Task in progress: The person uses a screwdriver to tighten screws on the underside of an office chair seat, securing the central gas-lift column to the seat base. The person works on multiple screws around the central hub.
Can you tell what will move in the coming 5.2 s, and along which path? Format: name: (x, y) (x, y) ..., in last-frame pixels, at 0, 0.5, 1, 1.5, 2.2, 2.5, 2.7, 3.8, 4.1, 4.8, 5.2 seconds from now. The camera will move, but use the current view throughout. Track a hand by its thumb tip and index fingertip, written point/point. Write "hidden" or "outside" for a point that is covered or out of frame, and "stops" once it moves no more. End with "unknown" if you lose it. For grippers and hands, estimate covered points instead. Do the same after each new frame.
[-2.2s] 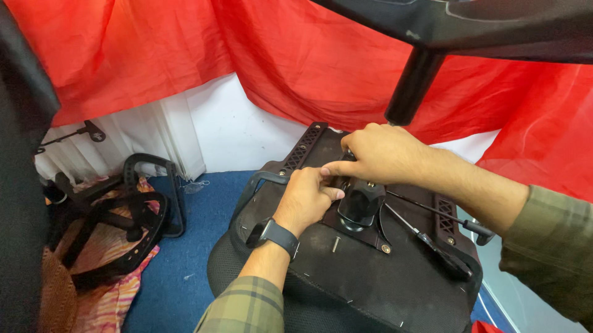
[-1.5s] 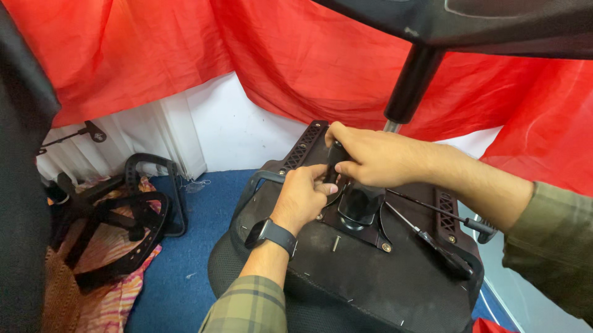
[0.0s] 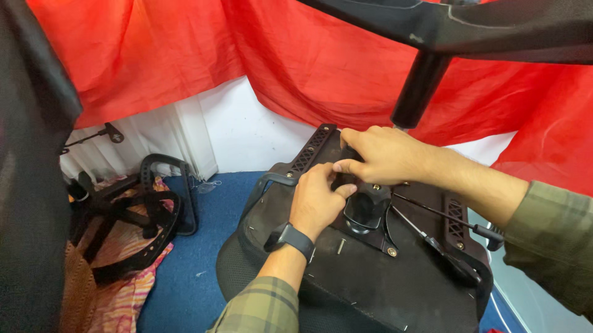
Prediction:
black-handled screwdriver: (346, 157) (347, 159) (346, 171) (340, 182) (331, 182) (329, 184) (333, 183) (433, 229) (437, 228) (432, 223) (428, 219)
left hand: (351, 186)/(338, 177) (350, 183)/(343, 170) (345, 193)/(340, 177) (312, 221)/(317, 212) (318, 218)/(318, 211) (319, 220)/(319, 211) (319, 223)/(320, 209) (384, 256)/(388, 250) (380, 255)/(386, 249) stops
right hand: (342, 166)/(354, 151) (341, 163)/(356, 151) (349, 180)/(342, 159) (343, 180)/(342, 163) (329, 179)/(331, 159) (325, 173)/(338, 156) (326, 173)/(344, 155) (444, 223)/(441, 208) (450, 218)/(450, 204) (444, 218)/(437, 204) (440, 213)/(431, 197)

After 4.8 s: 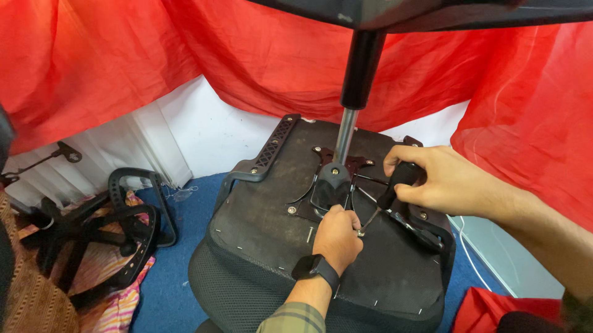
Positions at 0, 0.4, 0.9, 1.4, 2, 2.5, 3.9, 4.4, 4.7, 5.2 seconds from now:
black-handled screwdriver: (388, 197) (384, 194) (386, 194) (387, 196) (387, 194) (382, 194) (372, 195) (402, 194) (455, 173) (452, 183)
left hand: (352, 234)/(356, 230) (352, 235)/(355, 230) (354, 234)/(357, 229) (353, 234)/(357, 230) (353, 234)/(358, 229) (353, 234)/(357, 230) (360, 231)/(357, 226) (361, 234)/(358, 227) (353, 226)/(326, 209) (341, 216)/(315, 193)
right hand: (398, 190)/(392, 178) (394, 186)/(385, 172) (398, 188)/(387, 171) (397, 188)/(386, 172) (405, 189)/(393, 176) (389, 189)/(380, 167) (370, 178)/(381, 159) (410, 170)/(427, 167) (490, 168)/(477, 176) (445, 202)/(446, 204)

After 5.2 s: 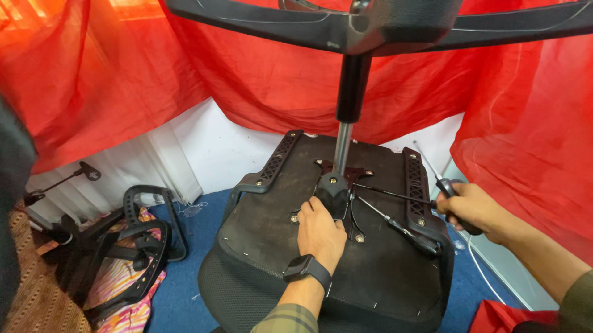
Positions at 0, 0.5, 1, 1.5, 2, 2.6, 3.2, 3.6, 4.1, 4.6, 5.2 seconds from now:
black-handled screwdriver: (445, 188) (435, 215) (435, 227) (434, 234) (449, 195) (437, 162) (437, 157) (440, 149) (435, 150) (428, 154) (426, 151)
black office chair: (333, 205) (330, 214) (333, 211) (340, 196) (348, 197) (340, 192) stops
left hand: (339, 221)/(314, 200) (336, 242)/(301, 215) (340, 241)/(301, 207) (349, 229)/(310, 185) (344, 229)/(320, 187) (382, 232)/(381, 211) (370, 232)/(373, 216) (384, 220)/(382, 208) (418, 203)/(412, 192) (418, 208)/(411, 200) (418, 208)/(411, 202)
right hand: (439, 206)/(440, 208) (439, 232)/(441, 218) (438, 246)/(447, 237) (440, 256)/(451, 248) (461, 205)/(476, 209) (449, 155)/(450, 154) (442, 142)/(461, 151) (446, 138)/(447, 124) (436, 131)/(450, 124) (425, 139)/(449, 137) (419, 132)/(439, 133)

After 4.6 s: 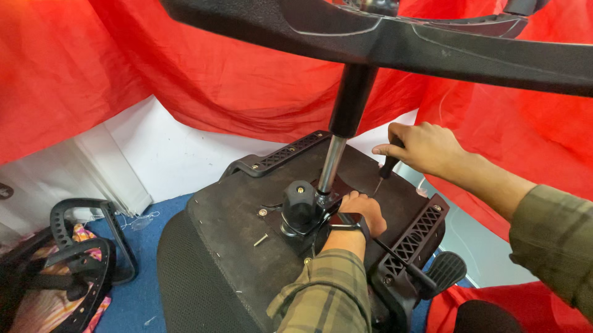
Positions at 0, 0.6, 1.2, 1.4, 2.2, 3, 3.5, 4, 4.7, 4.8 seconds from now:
black-handled screwdriver: (386, 168) (384, 167) (386, 167) (383, 167) (388, 170) (400, 175) (362, 141) (362, 143) hidden hidden
left hand: (379, 220)/(370, 211) (378, 221)/(371, 213) (378, 223)/(372, 216) (378, 223)/(372, 216) (378, 225)/(372, 217) (372, 224)/(372, 218) (349, 225)/(351, 211) (350, 223)/(354, 212) (354, 223)/(356, 217) (353, 223)/(356, 217)
right hand: (383, 154)/(405, 150) (377, 148)/(395, 147) (399, 160)/(389, 157) (387, 161)/(385, 154) (388, 163)/(389, 155) (404, 163)/(407, 161) (357, 126)/(367, 124) (363, 131)/(367, 132) (360, 129)/(365, 127) (356, 130)/(364, 124)

